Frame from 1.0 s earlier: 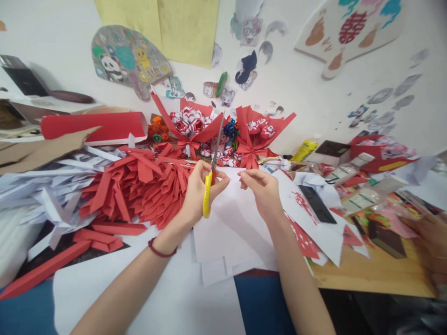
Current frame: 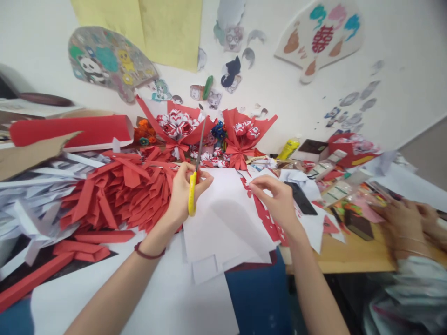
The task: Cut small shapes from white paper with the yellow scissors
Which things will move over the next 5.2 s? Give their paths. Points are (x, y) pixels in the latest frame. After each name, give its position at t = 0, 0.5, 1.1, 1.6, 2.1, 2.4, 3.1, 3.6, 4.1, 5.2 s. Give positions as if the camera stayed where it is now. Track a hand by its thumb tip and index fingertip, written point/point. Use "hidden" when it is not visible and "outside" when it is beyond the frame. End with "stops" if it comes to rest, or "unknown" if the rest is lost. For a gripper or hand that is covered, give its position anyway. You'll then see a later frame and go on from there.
yellow-handled scissors: (196, 170) (201, 172) (207, 177) (208, 178) (211, 178) (211, 179) (212, 179) (200, 177) stops
tiny white paper piece: hidden hidden hidden hidden hidden (280, 217) (240, 190) (220, 185) stops
left hand: (215, 178)/(198, 175) (219, 182)/(206, 177) (220, 188)/(210, 180) (222, 189)/(211, 183) (225, 190)/(211, 185) (224, 191)/(212, 186) (228, 193)/(210, 185) (219, 188)/(202, 181) (220, 189)/(204, 181) (220, 185)/(202, 180)
right hand: (252, 187)/(250, 188) (298, 258)/(283, 250) (305, 235)/(296, 230) (297, 226)/(290, 223) (283, 220)/(282, 219) (282, 221)/(282, 222) (241, 192)/(242, 195) (221, 185)/(223, 188) (225, 188)/(226, 188) (223, 188)/(225, 189)

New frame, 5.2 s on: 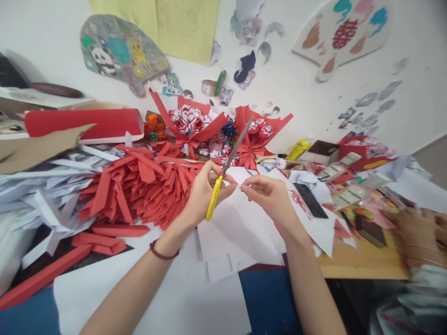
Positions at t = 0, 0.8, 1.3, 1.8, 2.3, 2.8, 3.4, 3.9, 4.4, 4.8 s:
tiny white paper piece: (240, 186) (252, 160) (256, 160) (261, 161) stops
left hand: (241, 184)/(222, 178) (231, 181)/(218, 178) (231, 183)/(218, 177) (232, 183)/(216, 179) (233, 184)/(216, 179) (232, 184)/(217, 179) (233, 184)/(216, 180) (234, 184)/(217, 180) (237, 184)/(219, 181) (239, 185)/(221, 182)
right hand: (243, 187)/(243, 188) (257, 160)/(257, 159) (257, 165)/(259, 159) stops

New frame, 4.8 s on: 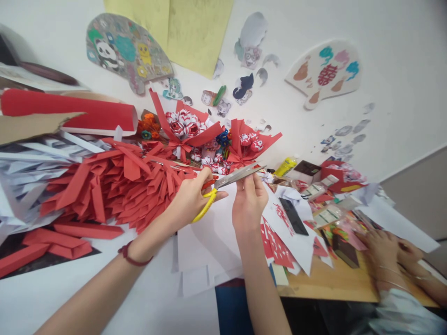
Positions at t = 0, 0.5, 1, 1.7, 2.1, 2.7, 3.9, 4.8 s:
tiny white paper piece: (250, 172) (250, 171) (248, 171) (249, 169) (245, 169) (239, 173) (238, 178) (236, 174)
right hand: (248, 173)/(246, 170) (248, 173)/(245, 171) (246, 174)/(245, 171) (247, 173)/(245, 171) (245, 172)/(243, 171) (241, 175)/(238, 173) (237, 178)/(237, 172) (234, 176)/(235, 173)

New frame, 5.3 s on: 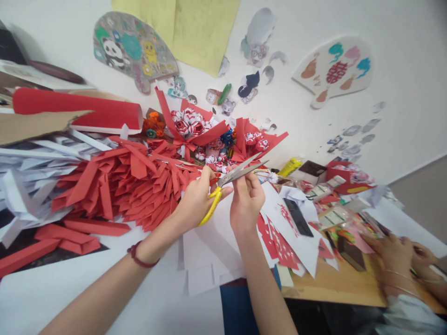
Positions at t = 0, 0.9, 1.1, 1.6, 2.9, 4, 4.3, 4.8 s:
yellow-handled scissors: (221, 182) (205, 168) stops
tiny white paper piece: (244, 173) (230, 175) (227, 180) (226, 186) (220, 182) (244, 174) (244, 175) (224, 181)
left hand: (226, 190)/(213, 185) (225, 174)/(211, 176) (226, 175)/(215, 180) (233, 183)/(215, 186) (223, 178)/(205, 175) (223, 179)/(204, 175) (224, 180)/(208, 176) (226, 181)/(209, 173)
right hand: (242, 175)/(241, 173) (236, 179)/(236, 177) (237, 185)/(232, 184) (234, 190)/(224, 190) (223, 185)/(220, 185) (245, 177)/(243, 175) (246, 179)/(244, 177) (228, 185)/(226, 184)

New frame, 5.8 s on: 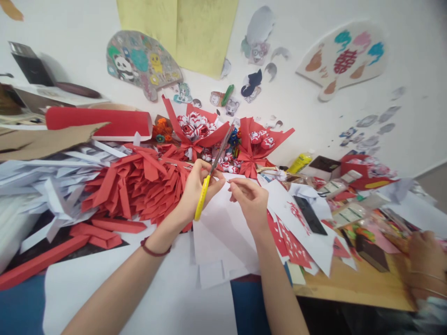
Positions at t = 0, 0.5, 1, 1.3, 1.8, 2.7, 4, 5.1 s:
yellow-handled scissors: (211, 173) (215, 173) (223, 185) (223, 185) (223, 185) (224, 186) stops
tiny white paper piece: (228, 182) (235, 180) (251, 175) (251, 178) (252, 179) (253, 178) stops
left hand: (227, 180)/(215, 174) (229, 182)/(216, 175) (229, 191)/(216, 185) (228, 193)/(215, 185) (230, 193)/(216, 186) (231, 193)/(217, 187) (236, 194)/(220, 188) (236, 195)/(219, 188)
right hand: (231, 185)/(230, 183) (238, 182)/(238, 182) (251, 179)/(251, 176) (250, 180)/(250, 175) (250, 180)/(251, 176) (249, 180)/(251, 177) (251, 178)/(250, 175) (252, 178)/(251, 175)

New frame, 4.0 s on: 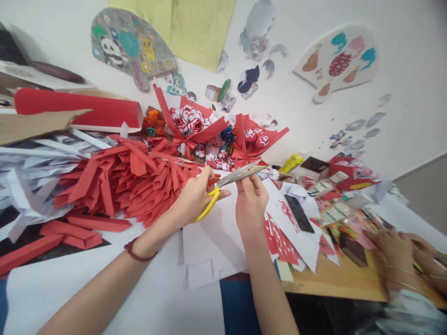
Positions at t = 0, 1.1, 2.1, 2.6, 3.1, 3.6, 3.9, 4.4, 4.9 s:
yellow-handled scissors: (219, 183) (220, 184) (223, 185) (208, 170) (208, 173) (216, 183) stops
tiny white paper piece: (247, 174) (249, 174) (248, 173) (232, 176) (230, 175) (243, 176) stops
left hand: (228, 192)/(212, 184) (229, 192)/(211, 185) (229, 193)/(214, 188) (226, 179)/(208, 174) (222, 181)/(207, 172) (226, 191)/(212, 180) stops
right hand: (244, 175)/(243, 172) (246, 175)/(245, 173) (247, 176)/(247, 174) (236, 178)/(234, 177) (233, 179)/(233, 177) (242, 177)/(243, 172) (239, 178)/(241, 171) stops

